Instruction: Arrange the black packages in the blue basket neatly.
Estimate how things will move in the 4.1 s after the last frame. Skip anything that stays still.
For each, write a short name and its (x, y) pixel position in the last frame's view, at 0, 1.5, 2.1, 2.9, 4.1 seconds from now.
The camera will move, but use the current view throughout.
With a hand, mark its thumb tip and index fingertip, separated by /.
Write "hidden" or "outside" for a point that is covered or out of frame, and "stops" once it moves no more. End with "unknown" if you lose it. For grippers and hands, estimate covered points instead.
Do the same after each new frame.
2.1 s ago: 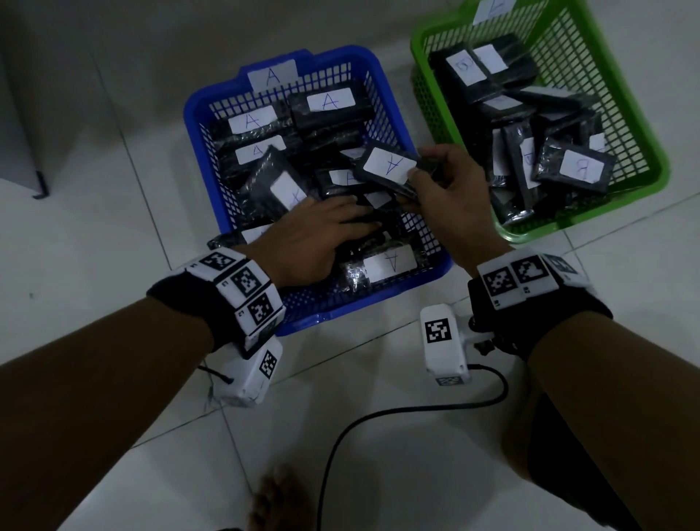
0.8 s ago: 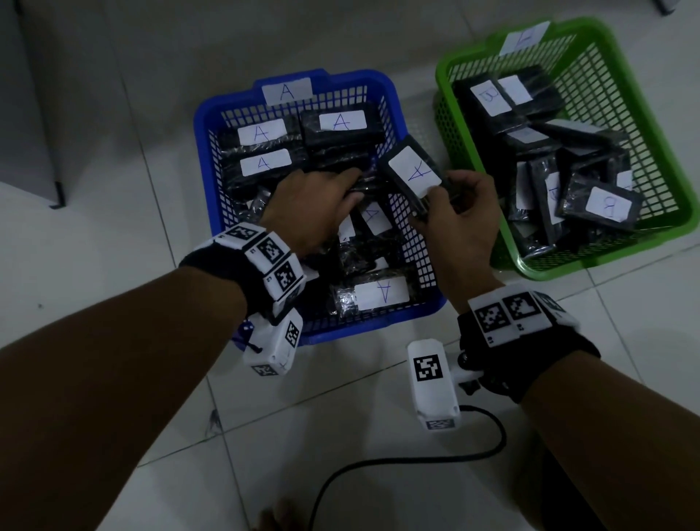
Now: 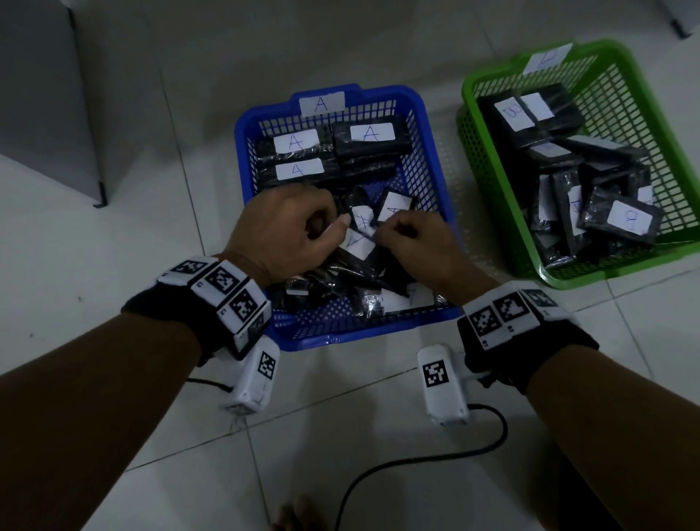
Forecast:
black package with white A label: (360, 247) (361, 278) stops
small black package with white A label: hidden (358, 195) (346, 231) (342, 232) (367, 201)
left hand: (350, 219)/(339, 222) (352, 190)/(334, 173) (345, 217)/(339, 196) (339, 216)/(333, 201) (348, 189)/(345, 179)
right hand: (380, 230)/(379, 240) (409, 193)/(403, 172) (384, 226)/(388, 214) (398, 194)/(399, 181) (378, 187)/(375, 182)

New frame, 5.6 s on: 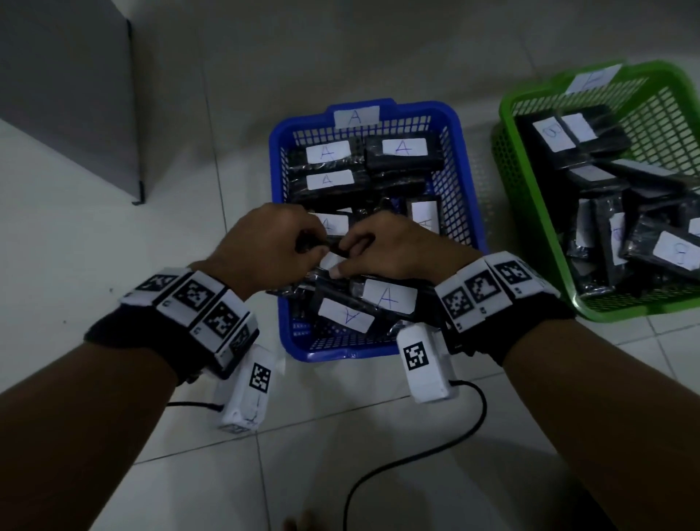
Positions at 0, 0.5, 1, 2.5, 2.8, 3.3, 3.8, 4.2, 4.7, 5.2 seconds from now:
black package with white A label: (332, 265) (337, 277) (339, 274) (349, 245) (361, 205) (413, 197) (415, 191) (416, 192) (432, 178) (444, 164)
black package with white A label: hidden hidden hidden hidden hidden (338, 222) (337, 215) (341, 223) (343, 213) (327, 176)
left hand: (325, 251)/(328, 241) (338, 283)/(326, 258) (335, 273)/(334, 249) (341, 225)/(339, 207) (339, 191)/(338, 180) (337, 247)/(341, 216) (329, 229)/(331, 206) (349, 249)/(337, 225) (346, 226)/(337, 215) (338, 193)/(317, 191)
right hand: (334, 274)/(340, 256) (343, 177)/(358, 205) (363, 185)/(368, 187) (395, 218)/(397, 204) (392, 187)/(398, 169) (438, 160)/(447, 154) (444, 158)/(450, 151) (447, 160)/(455, 154) (466, 148)/(476, 135) (475, 165)/(489, 159)

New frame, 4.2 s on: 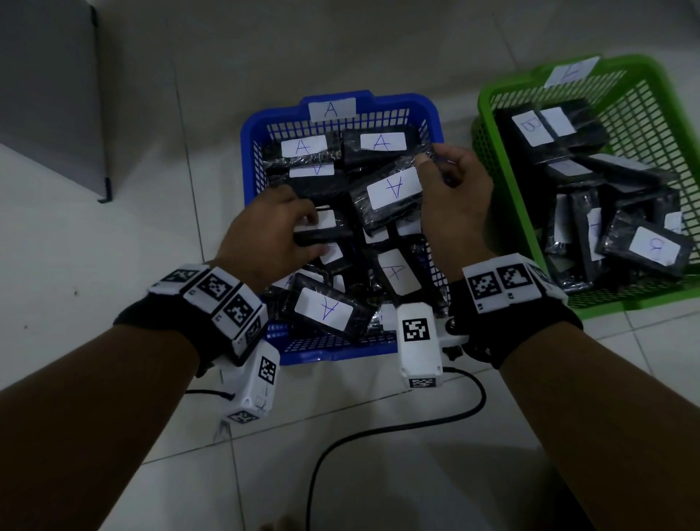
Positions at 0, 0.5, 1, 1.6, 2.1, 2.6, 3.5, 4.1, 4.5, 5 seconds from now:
black package with white A label: (398, 272) (398, 272) (398, 272) (398, 272) (398, 272) (398, 272) (398, 272) (386, 269) (366, 262) (364, 251)
black package with white A label: (393, 188) (408, 174) (420, 158) (394, 148) (385, 143) (389, 151) (418, 169) (417, 192) (422, 190) (400, 215)
black package with white A label: (316, 221) (317, 210) (298, 171) (313, 175) (316, 171) (302, 172) stops
left hand: (324, 247)/(312, 223) (320, 224)/(311, 212) (310, 190)/(288, 188) (320, 205)/(310, 183) (319, 198)/(325, 176) (366, 225)/(348, 225) (370, 230)/(360, 232) (397, 245)/(374, 248) (369, 235)/(359, 237) (355, 225)/(354, 226)
right hand: (422, 155)/(431, 148) (441, 143)/(451, 128) (451, 160)/(465, 153) (434, 136)/(447, 126) (423, 123)/(425, 111) (426, 109)/(415, 97) (424, 114)/(413, 106) (402, 139)/(390, 139) (414, 130)/(399, 129) (387, 173)/(380, 162)

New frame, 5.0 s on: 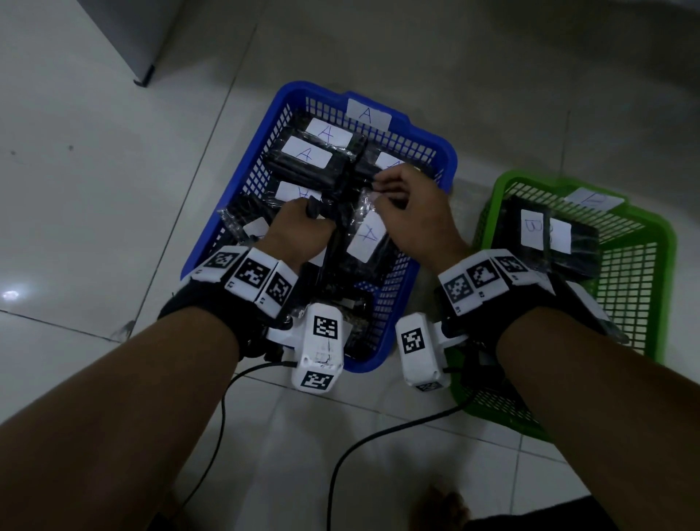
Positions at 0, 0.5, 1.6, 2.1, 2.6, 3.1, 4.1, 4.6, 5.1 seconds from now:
black package with white A label: (318, 250) (326, 229) (322, 219) (313, 199) (312, 200) (341, 200) (311, 220) (322, 209) (321, 205)
left hand: (327, 224)/(322, 224) (335, 214)/(332, 216) (321, 186)/(326, 190) (255, 231)/(258, 226) (280, 250)/(264, 207) (283, 246)/(277, 205) (279, 195)/(273, 193) (256, 297)/(262, 255) (259, 291)/(269, 267)
right hand: (375, 195)/(376, 182) (347, 277)/(365, 197) (347, 204)/(355, 190) (324, 193)/(326, 172) (333, 188)/(326, 183) (364, 189)/(354, 182) (329, 208)/(329, 190) (344, 192)/(340, 185) (341, 191)/(339, 186)

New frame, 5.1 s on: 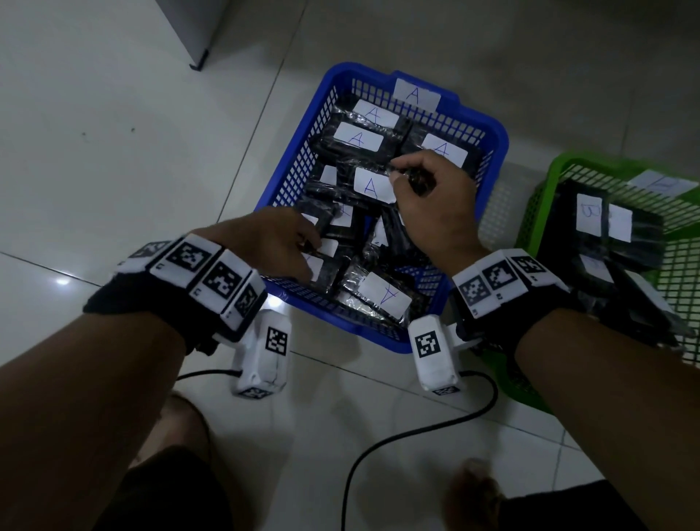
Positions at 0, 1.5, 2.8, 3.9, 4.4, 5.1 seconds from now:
black package with white A label: (374, 185) (394, 185) (432, 152) (434, 145) stops
black package with white A label: (314, 266) (319, 230) (436, 181) hidden hidden hidden
black package with white A label: hidden hidden hidden hidden (319, 233) (332, 195)
small black package with white A label: hidden hidden hidden (317, 245) (302, 264) (314, 228)
left hand: (309, 268)/(318, 246) (321, 215)/(319, 212) (401, 214)/(411, 203) (296, 272)/(304, 263) (298, 265)/(308, 260) (305, 239)/(308, 229)
right hand: (396, 170)/(393, 165) (428, 160)/(422, 153) (466, 142)/(473, 142) (324, 270)/(330, 248) (332, 246)/(323, 226) (360, 214)/(359, 195)

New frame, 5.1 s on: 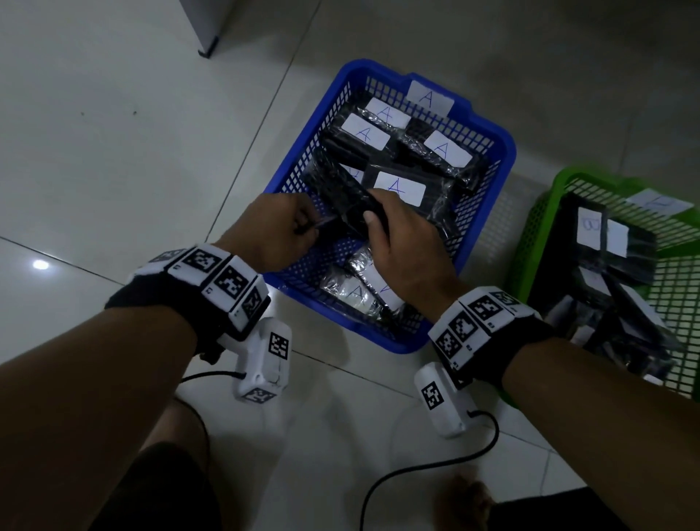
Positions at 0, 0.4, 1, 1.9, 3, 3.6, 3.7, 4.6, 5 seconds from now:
black package with white A label: (400, 189) (400, 189) (400, 189) (400, 189) (400, 189) (400, 189) (400, 189) (401, 174) (405, 176)
black package with white A label: (343, 192) (349, 189) (349, 193) (371, 176) (374, 175) (327, 190) (326, 210) hidden hidden
small black package with white A label: (322, 224) (320, 250) (318, 242) (320, 243) (309, 229) (290, 246) (290, 246) hidden hidden
left hand: (312, 234)/(315, 225) (311, 270)/(308, 254) (299, 202)/(313, 195) (321, 226)/(326, 213) (298, 223)/(291, 205) (300, 186)/(296, 153) (317, 197)/(306, 164) (312, 238)/(308, 205) (372, 160)/(367, 177)
right hand: (371, 213)/(369, 194) (374, 210)/(371, 191) (373, 213)/(374, 196) (382, 189)/(394, 166) (386, 190)/(398, 165) (351, 189)/(353, 144) (346, 195)/(348, 147) (398, 195)/(404, 174) (395, 204)/(410, 179)

